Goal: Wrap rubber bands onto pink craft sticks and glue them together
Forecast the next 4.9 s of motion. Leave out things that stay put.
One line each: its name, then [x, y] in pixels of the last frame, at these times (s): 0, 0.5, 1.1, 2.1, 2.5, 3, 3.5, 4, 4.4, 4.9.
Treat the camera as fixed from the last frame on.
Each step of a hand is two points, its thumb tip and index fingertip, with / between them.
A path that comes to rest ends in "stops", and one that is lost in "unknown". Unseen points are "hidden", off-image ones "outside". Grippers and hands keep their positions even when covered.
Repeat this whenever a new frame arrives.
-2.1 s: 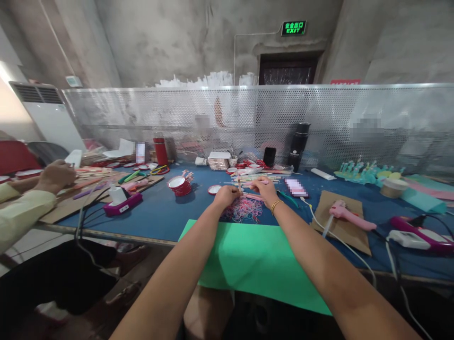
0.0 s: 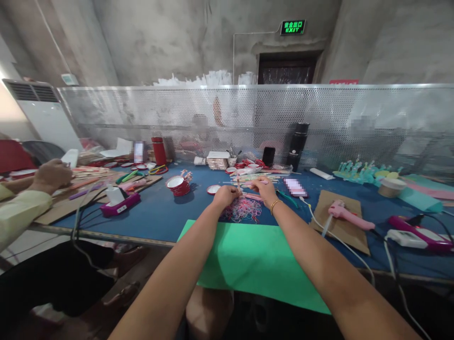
pink craft stick: [238, 188] [238, 187] [226, 174] [228, 177] [236, 180] [223, 176] [226, 175] [229, 176] [231, 176] [227, 177]
left hand: [245, 193]/[238, 198] [243, 193]/[238, 198] [229, 179]/[232, 182] [234, 179]/[234, 181] [244, 180]/[243, 185] [232, 175]/[231, 182] [236, 176]/[232, 182] [237, 176]/[236, 181] [238, 176]/[237, 182] [233, 174]/[234, 178]
right hand: [252, 181]/[255, 185] [251, 181]/[253, 184] [248, 184]/[248, 183] [246, 184]/[245, 176] [242, 184]/[242, 174] [248, 181]/[248, 180] [249, 179]/[249, 180] [250, 178]/[251, 180] [250, 180]/[250, 180] [254, 192]/[253, 187]

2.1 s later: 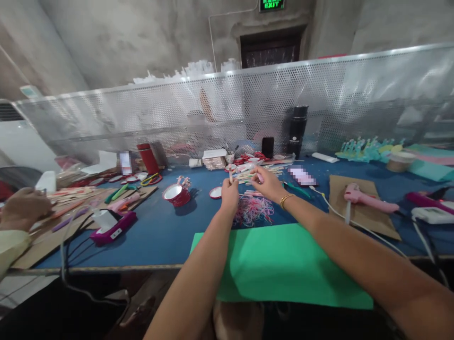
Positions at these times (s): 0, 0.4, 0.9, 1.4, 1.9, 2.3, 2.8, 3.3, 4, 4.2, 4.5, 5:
pink craft stick: [231, 177] [240, 179] [225, 177] [229, 176] [233, 176] [235, 176] [229, 177] [229, 176] [229, 176] [227, 176] [223, 176] [233, 178]
thin wooden glue stick: [255, 176] [253, 173] [258, 178] [261, 176] [256, 180] [255, 181] [263, 182] hidden hidden hidden hidden hidden
left hand: [237, 178]/[237, 180] [250, 178]/[249, 184] [235, 175]/[235, 182] [240, 175]/[236, 183] [242, 175]/[241, 180] [243, 175]/[242, 182] [236, 174]/[237, 178] [233, 175]/[238, 177] [237, 179]/[236, 176] [236, 177]/[235, 175] [233, 175]/[233, 179] [244, 176]/[240, 183]
right hand: [252, 182]/[249, 174] [248, 184]/[246, 172] [255, 179]/[255, 178] [256, 177]/[256, 178] [256, 175]/[257, 177] [256, 177]/[256, 178] [261, 190]/[258, 184] [260, 185]/[260, 188] [256, 179]/[257, 180] [253, 179]/[254, 179] [252, 179]/[254, 178] [241, 181]/[240, 178]

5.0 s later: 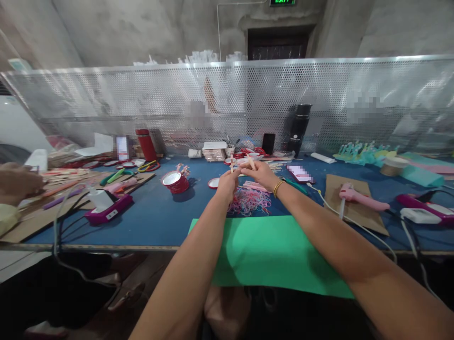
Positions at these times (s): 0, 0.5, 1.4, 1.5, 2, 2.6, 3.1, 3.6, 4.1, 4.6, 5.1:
pink craft stick: [233, 168] [229, 168] [240, 176] stops
thin wooden glue stick: hidden hidden [254, 166] [253, 169] [253, 175] stops
left hand: [243, 167]/[238, 174] [231, 169]/[234, 170] [241, 184]/[243, 187] stops
right hand: [240, 171]/[239, 169] [254, 170]/[255, 168] [258, 158]/[253, 164] [255, 162]/[249, 165] [250, 175]/[250, 177] stops

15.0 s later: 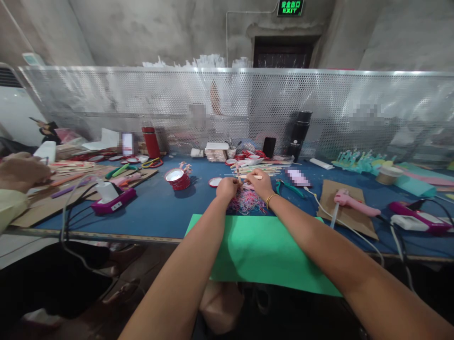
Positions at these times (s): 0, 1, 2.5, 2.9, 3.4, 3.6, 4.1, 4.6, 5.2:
left hand: [241, 184]/[240, 188] [241, 184]/[241, 187] [243, 177]/[243, 181] [241, 175]/[243, 179] [244, 177]/[243, 182] [244, 178]/[243, 183] [243, 178]/[243, 183] [242, 173]/[242, 180] [235, 184]/[237, 187]
right hand: [249, 175]/[249, 179] [250, 177]/[250, 179] [254, 170]/[252, 169] [253, 171]/[254, 173] [249, 173]/[250, 176] [248, 173]/[249, 176] [253, 171]/[254, 174] [252, 169]/[250, 172] [252, 172]/[251, 170]

